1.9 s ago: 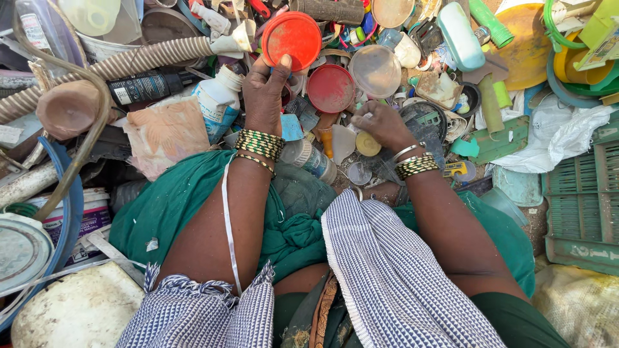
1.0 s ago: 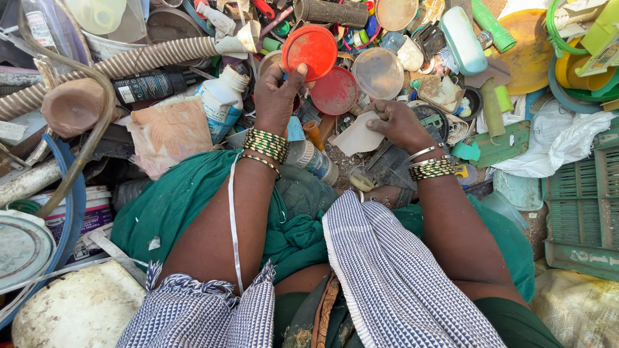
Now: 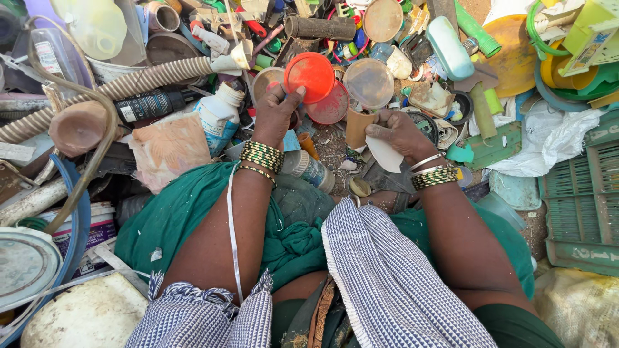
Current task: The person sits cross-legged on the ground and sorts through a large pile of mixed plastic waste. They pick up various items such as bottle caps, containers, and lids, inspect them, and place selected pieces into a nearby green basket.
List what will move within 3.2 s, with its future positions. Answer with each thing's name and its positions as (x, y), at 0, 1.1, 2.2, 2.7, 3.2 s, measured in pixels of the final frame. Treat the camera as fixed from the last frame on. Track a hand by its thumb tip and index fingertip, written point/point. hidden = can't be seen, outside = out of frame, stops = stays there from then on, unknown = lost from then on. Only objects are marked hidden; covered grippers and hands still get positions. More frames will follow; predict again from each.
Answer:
bright red lid: (309, 77) (348, 125) outside hidden hidden
flat white plastic piece: (385, 153) (381, 154) outside hidden hidden
tan plastic tube piece: (359, 128) (362, 129) outside hidden hidden
small pale pink cup: hidden hidden (314, 96) (386, 149) (503, 235)
left hand: (302, 86)/(303, 94) (342, 128)/(344, 130) (296, 97)/(297, 93) (363, 146)/(363, 145) (475, 208)/(487, 211)
right hand: (365, 129)/(363, 124) (372, 124)/(369, 110) outside unknown

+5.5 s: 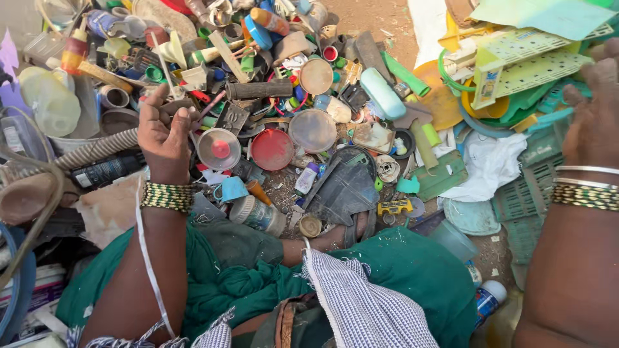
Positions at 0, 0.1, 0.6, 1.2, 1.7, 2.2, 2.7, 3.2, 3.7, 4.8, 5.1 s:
round black wheel part with bracket: hidden hidden hidden hidden hidden (285, 126) (235, 116) (60, 70) outside stops
short dark grey pipe: (259, 90) (259, 90) (258, 89) (297, 130) (302, 122) hidden hidden hidden (319, 131) stops
translucent round lid: (312, 130) (312, 130) hidden hidden hidden hidden (305, 128) (299, 131) (306, 130) hidden hidden
clear lid with pink center: (219, 149) (219, 149) (219, 149) (286, 210) (294, 207) stops
left hand: (187, 112)/(171, 90) (165, 108)/(146, 87) (210, 125)/(200, 98) (300, 200)/(304, 183) (245, 125)/(231, 102) (292, 162)/(285, 109) (222, 130)/(254, 118) (70, 99)/(91, 78) (184, 114)/(163, 89) (140, 92)/(124, 78) (135, 92)/(128, 85)

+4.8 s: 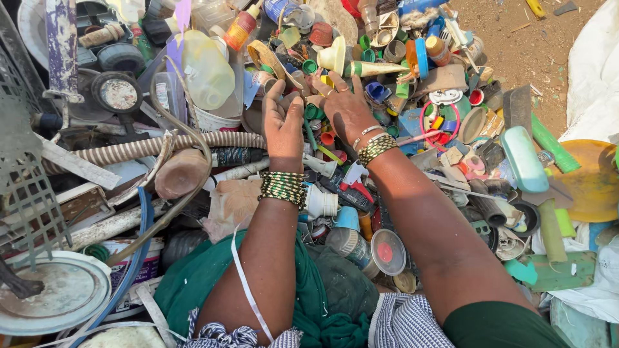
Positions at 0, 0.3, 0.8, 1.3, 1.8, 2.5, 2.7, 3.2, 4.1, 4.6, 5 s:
bunch of green bottle caps: hidden hidden hidden hidden (358, 116) (271, 111) (267, 107) (267, 108) (267, 97) (255, 98) (261, 96)
bunch of red bottle caps: hidden hidden hidden hidden hidden hidden hidden hidden hidden (306, 112) (376, 121)
left hand: (296, 98)/(283, 80) (288, 96)/(278, 85) (289, 96)/(278, 86) (278, 99)/(273, 83) (285, 93)/(285, 82) (241, 100)/(254, 90) (233, 95)/(245, 84) (237, 93)/(247, 83) (230, 84)/(246, 79) (220, 88)/(234, 80) (227, 85)/(241, 76)
right hand: (332, 109)/(316, 102) (379, 129)/(371, 123) (369, 129)/(361, 123) (332, 126)/(332, 125) (353, 124)/(355, 107) (335, 107)/(334, 102) (336, 102)/(336, 94) (323, 123)/(321, 116) (306, 143)/(317, 129) (308, 121)/(308, 104) (370, 112)/(367, 108)

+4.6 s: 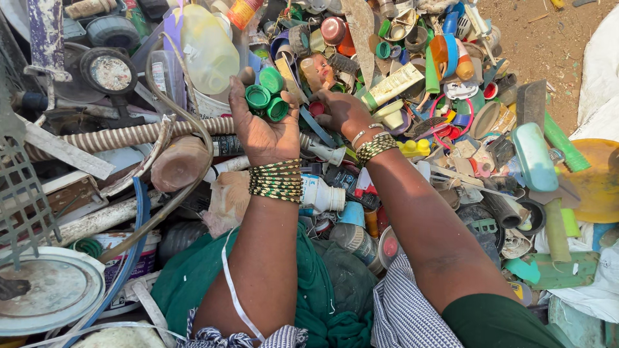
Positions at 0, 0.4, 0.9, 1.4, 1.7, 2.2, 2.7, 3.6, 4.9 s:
bunch of green bottle caps: (268, 95) (274, 92) (322, 108) (337, 120) (341, 121) (336, 119) (341, 129) (464, 227) outside
bunch of red bottle caps: (316, 108) (395, 124) (382, 146) (371, 164) (453, 147) (394, 144) (447, 190) (466, 241) outside
long yellow toy brick: (413, 148) (413, 148) (413, 148) (413, 148) (413, 148) (376, 144) (471, 137) (421, 153) (421, 153)
left hand: (230, 82)/(246, 72) (238, 78)/(253, 68) (297, 89)/(312, 84) (317, 95)/(332, 92) (323, 94)/(337, 93) (317, 92)/(331, 89) (322, 101)/(336, 99) (491, 265)/(475, 208) (432, 207)/(409, 163)
right hand: (318, 118)/(319, 99) (390, 115)/(385, 109) (400, 165)/(400, 162) (368, 169)/(377, 159) (467, 132)/(442, 135) (390, 147)/(392, 137) (453, 174)/(446, 170) (476, 215)/(456, 196) outside/(578, 320)

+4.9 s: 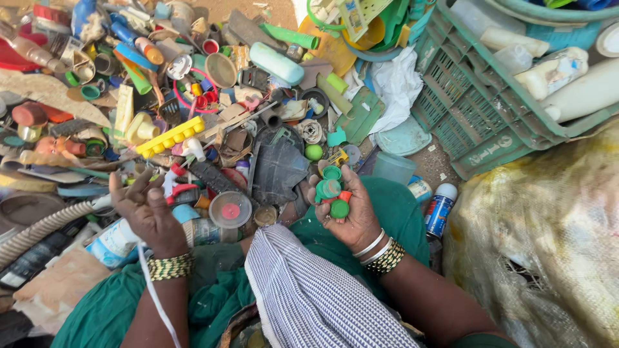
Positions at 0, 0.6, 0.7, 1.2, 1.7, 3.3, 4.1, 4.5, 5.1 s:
long yellow toy brick: (170, 137) (170, 137) (170, 137) (170, 137) (176, 146) hidden outside stops
beige corrugated hose: (34, 232) (34, 232) (34, 232) (34, 232) (34, 232) hidden outside stops
small red bottle with orange label and nozzle: outside outside outside outside outside outside outside outside (81, 151)
left hand: (152, 186)/(113, 172) (141, 191)/(123, 182) (133, 195)/(111, 184) (98, 204)/(80, 187) (107, 215)/(99, 193) unknown
right hand: (346, 164)/(322, 161) outside unknown

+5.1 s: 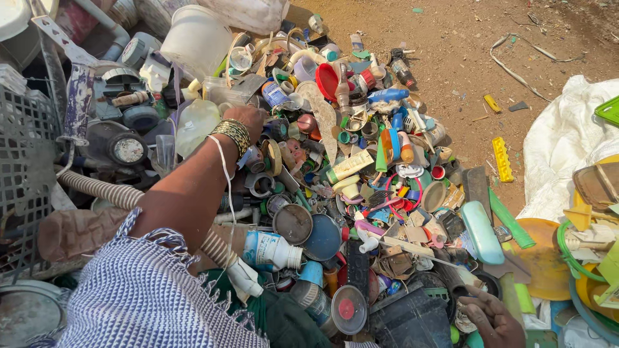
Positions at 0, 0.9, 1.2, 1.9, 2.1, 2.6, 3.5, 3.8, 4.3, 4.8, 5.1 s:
small red bottle with orange label and nozzle: (320, 171) (453, 296) (459, 292) (480, 313) (489, 307) outside hidden hidden hidden hidden hidden
small translucent white cap: hidden hidden hidden (413, 276) (394, 304) (352, 265) (347, 251) (330, 206) (329, 215) (337, 227) (337, 228)
small red bottle cap: hidden hidden hidden hidden hidden hidden hidden hidden hidden (411, 194) (339, 207)
left hand: (262, 121)/(263, 119) (308, 106)/(312, 95) (305, 123)/(305, 114) (429, 294)/(428, 289) (413, 309)/(401, 316) (357, 267)/(361, 256) (352, 237)/(355, 240) (329, 195)/(334, 189) (324, 196)/(332, 187) (323, 185)/(347, 183) (320, 187)/(347, 187)
right hand: (475, 308)/(473, 291) (437, 294)/(446, 275) (441, 291)/(452, 270) (509, 304)/(492, 280) (526, 309)/(517, 290) outside outside (465, 245)/(464, 234) (406, 195)/(403, 187) (401, 197)/(406, 187) (411, 186)/(410, 173)

